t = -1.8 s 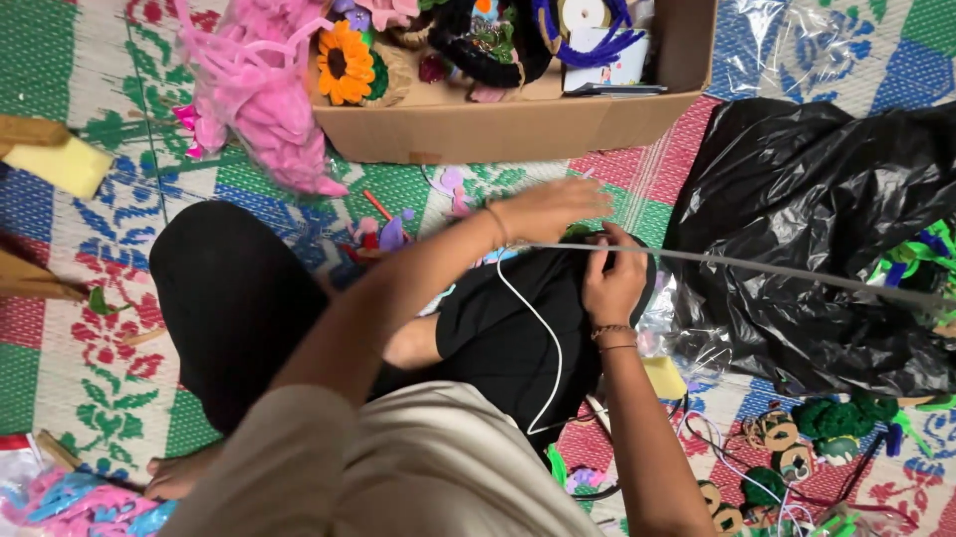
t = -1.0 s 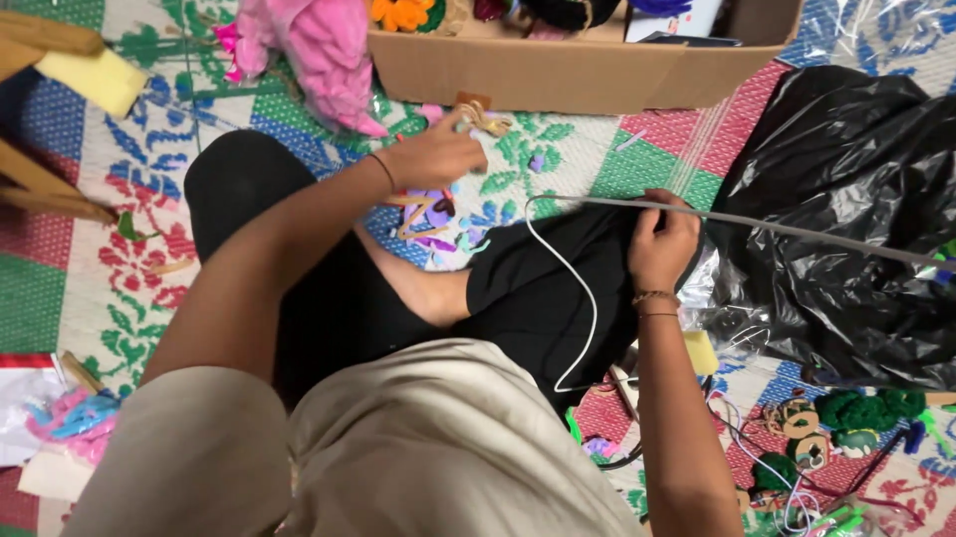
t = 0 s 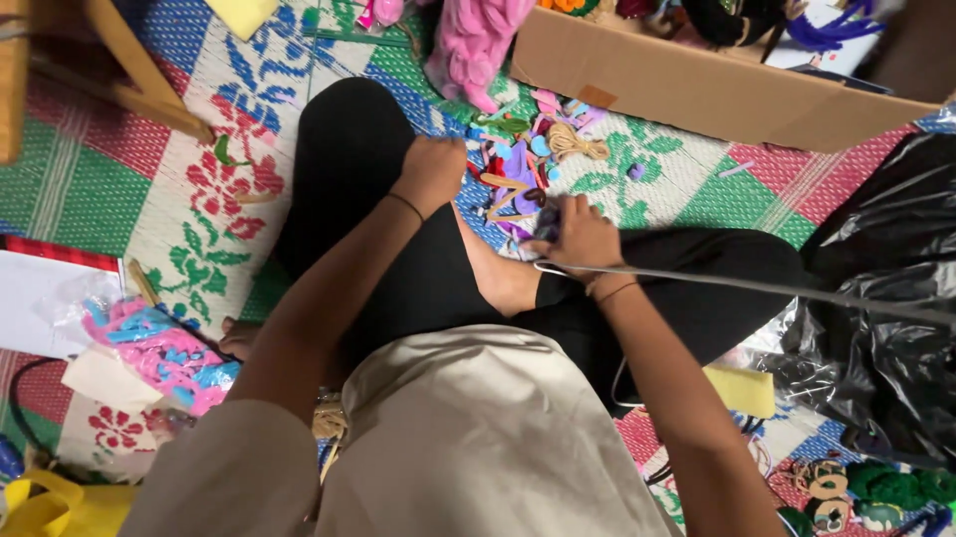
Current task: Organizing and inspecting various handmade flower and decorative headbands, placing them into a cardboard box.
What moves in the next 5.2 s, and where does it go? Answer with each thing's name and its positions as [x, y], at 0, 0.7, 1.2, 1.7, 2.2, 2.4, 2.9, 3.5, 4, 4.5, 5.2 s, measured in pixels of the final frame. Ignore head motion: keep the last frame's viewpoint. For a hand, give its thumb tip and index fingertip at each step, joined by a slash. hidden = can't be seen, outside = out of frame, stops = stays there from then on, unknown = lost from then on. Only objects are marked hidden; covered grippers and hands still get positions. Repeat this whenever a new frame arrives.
small bundle of jute twine: [574, 143] [572, 146] [587, 136] [587, 136] [587, 136] [587, 136] [587, 136] [587, 136] [587, 136] [587, 136] [559, 158]
small blue and pink pipe-cleaner flower pieces: hidden hidden [500, 123] [488, 116] [463, 127] [467, 123] [476, 113] [486, 102] [492, 120] [490, 115] [455, 115]
bunch of purple and red craft scraps: [515, 176] [551, 147] [554, 109] [554, 109] [554, 109] [554, 109] [554, 109] [554, 109] [554, 109] [554, 109] [542, 164]
left hand: [453, 164]/[455, 155] [479, 140]/[482, 137] [502, 132]/[499, 120] [480, 117]/[485, 106] [457, 69]/[482, 101] [492, 93]/[485, 102] [508, 124]/[512, 101] [512, 112]/[509, 97] [518, 117]/[515, 110] [517, 112]/[516, 101] [483, 108]/[474, 98]
right hand: [527, 250]/[564, 203] [584, 177]/[585, 180] [644, 185]/[659, 166] [609, 202]/[613, 184] [526, 198]/[516, 179] [482, 198]/[480, 171] [544, 186]/[536, 179] [510, 178]/[499, 163] [548, 143]/[546, 131] [525, 139]/[525, 131] [571, 185]/[569, 167]

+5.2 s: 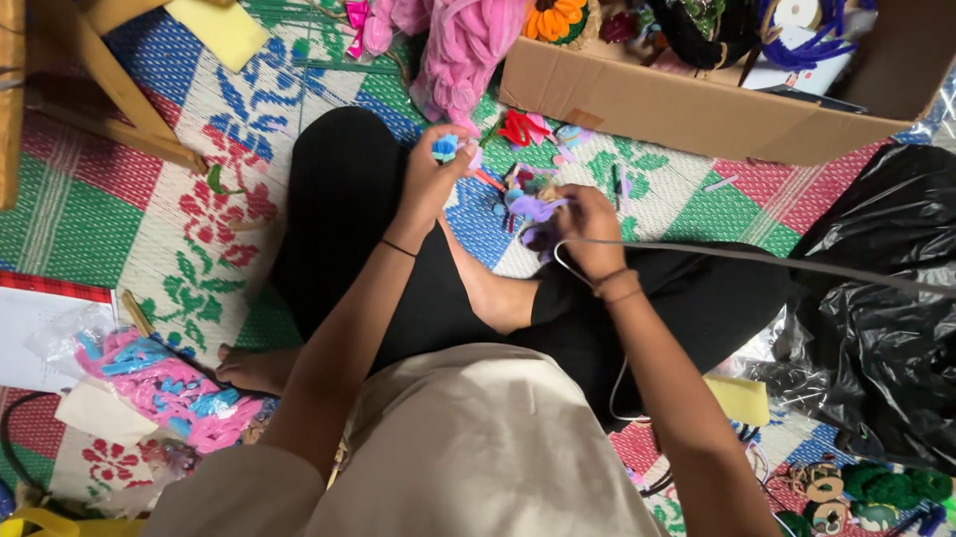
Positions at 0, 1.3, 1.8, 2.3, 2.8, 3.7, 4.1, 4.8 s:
small bundle of jute twine: [550, 194] [591, 221] stops
small blue and pink pipe-cleaner flower pieces: [445, 148] [448, 148] [446, 147] [444, 146] [474, 164] outside hidden hidden
bunch of purple and red craft scraps: [533, 201] [535, 187] [535, 187] [515, 174] [519, 228] stops
small pink petal: hidden hidden hidden [538, 141] [535, 146] [618, 186] [626, 183] [577, 124]
left hand: [472, 141]/[463, 130] [478, 148]/[467, 132] [473, 147]/[455, 131] [473, 148]/[458, 129] [495, 183]/[482, 146] outside outside [570, 134]/[584, 116]
right hand: [560, 212]/[558, 195] [630, 221]/[625, 213] [563, 197]/[563, 197] [509, 193]/[521, 176] [532, 166]/[544, 143] [627, 197]/[628, 191] [622, 194]/[630, 184] [586, 186]/[590, 170]

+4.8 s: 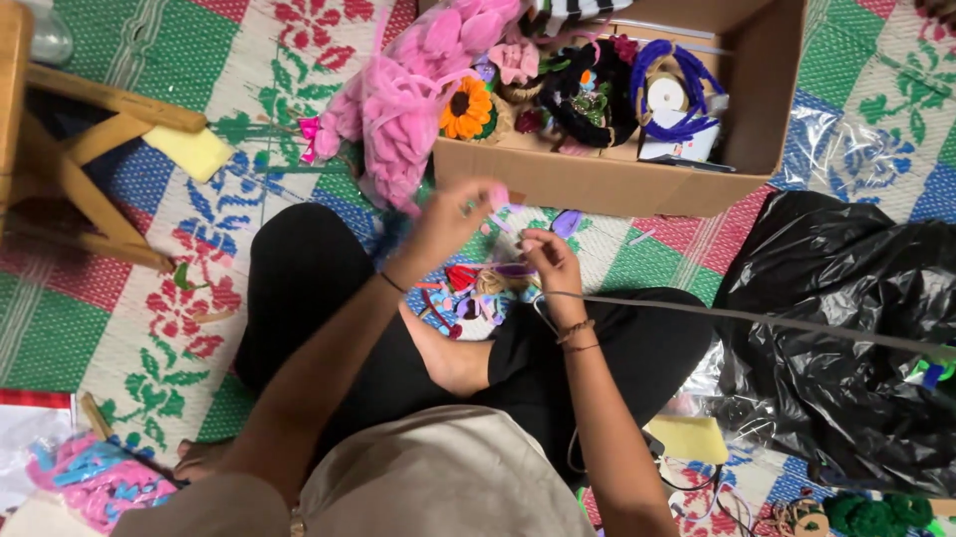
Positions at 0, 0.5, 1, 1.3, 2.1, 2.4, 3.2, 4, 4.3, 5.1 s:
small bundle of jute twine: [497, 280] [497, 280] [497, 280] [497, 280] [497, 280] [497, 280] [497, 280] [497, 280] [497, 280] [508, 250]
bunch of purple and red craft scraps: [472, 294] [472, 294] [472, 294] [476, 283] [554, 235] [515, 263] [511, 259] [511, 259] [511, 259] [497, 262]
left hand: [493, 204]/[502, 189] [455, 69]/[457, 70] [431, 153]/[454, 148] [460, 220]/[469, 208] [472, 206]/[468, 200] [495, 235]/[505, 225] [468, 329]/[484, 321] [463, 316]/[475, 319] [479, 271]/[487, 255] [485, 282]/[494, 251]
right hand: [521, 245]/[523, 232] [521, 225]/[523, 197] [498, 273]/[481, 254] [461, 328]/[449, 277] [555, 236]/[557, 235] [533, 266]/[548, 220] [937, 374]/[939, 376] [707, 317]/[708, 302] [642, 285]/[643, 274] [504, 279]/[517, 259]

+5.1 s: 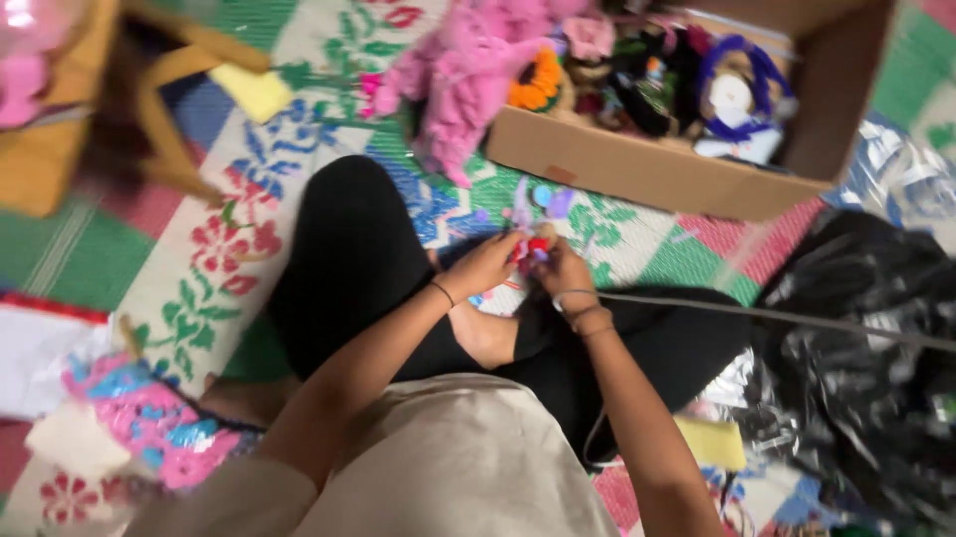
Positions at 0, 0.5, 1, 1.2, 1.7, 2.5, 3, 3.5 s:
thin red-orange stick: [504, 282] [504, 282] [504, 282] [504, 282] [515, 277] [505, 259] [507, 274] [547, 258]
small bundle of jute twine: [545, 234] [572, 205] [546, 225] [565, 221] [559, 217] [559, 217] [559, 217] hidden
bunch of purple and red craft scraps: [530, 246] [543, 246] [510, 248] [498, 254] stops
left hand: [512, 267]/[525, 236] [501, 286]/[504, 269] [492, 266]/[493, 263] [497, 274]/[499, 261] [498, 248]/[498, 245] [470, 249]/[481, 246] [474, 237]/[479, 227] [384, 219]/[397, 210]
right hand: [529, 267]/[544, 248] [570, 242]/[582, 207] [563, 223]/[562, 225] [579, 224]/[578, 217] [583, 232]/[593, 214] [563, 261]/[561, 246] [533, 258]/[523, 248] [592, 235]/[581, 225]

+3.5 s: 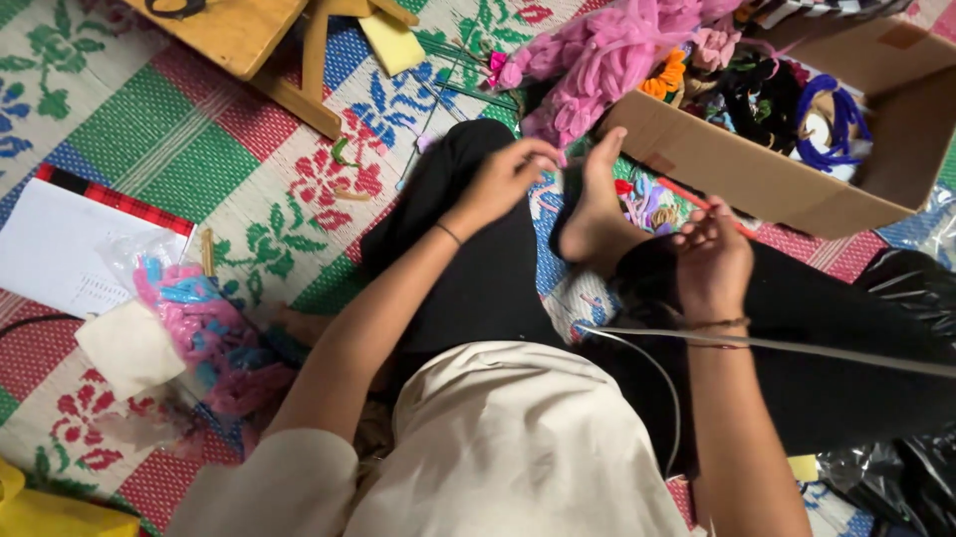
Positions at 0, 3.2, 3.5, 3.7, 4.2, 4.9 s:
clear bag of pink and blue pipe cleaners: [206, 336] [206, 336] [206, 336] [186, 273] [134, 286] [390, 189]
left hand: [543, 159]/[561, 152] [351, 81]/[355, 106] [222, 210]/[196, 202] [230, 256]/[131, 262] [199, 320]/[108, 309] [368, 239]/[346, 189]

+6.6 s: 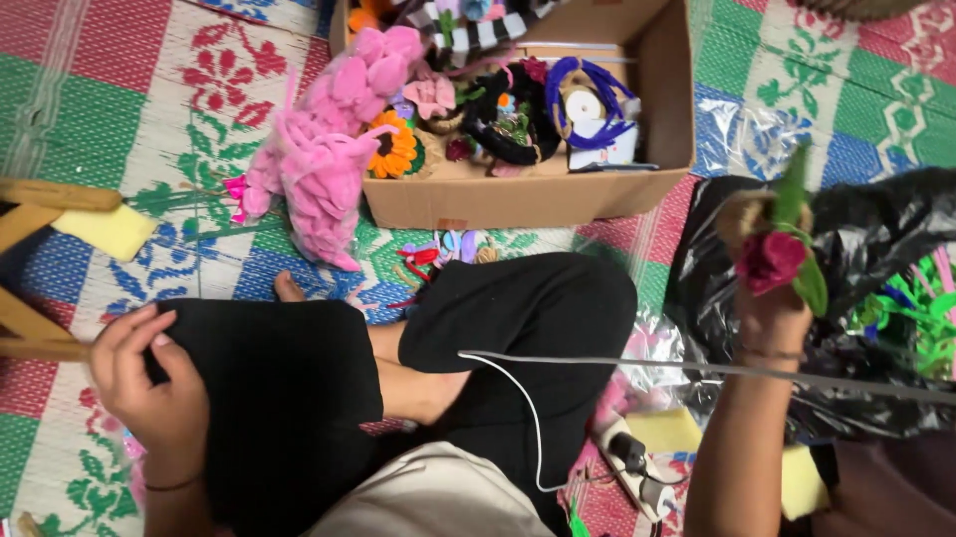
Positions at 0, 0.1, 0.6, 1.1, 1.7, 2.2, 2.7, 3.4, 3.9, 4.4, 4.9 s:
magenta handmade rose in twine pot: [768, 246] [721, 214] [468, 154] [431, 158] stops
bunch of black decorated headbands: [511, 116] [511, 116] [511, 116] [511, 116] [513, 108] [509, 99] [507, 106] [538, 96] [577, 116] [590, 118] [596, 117]
right hand: [763, 231]/[774, 202] [706, 187]/[702, 157] [483, 145]/[472, 149] [464, 156]/[470, 159] [452, 147]/[453, 162] [463, 151]/[466, 142] [470, 152]/[468, 147] [558, 109]/[559, 98] [629, 119]/[619, 117] [652, 121]/[652, 115] [517, 153]/[482, 108]

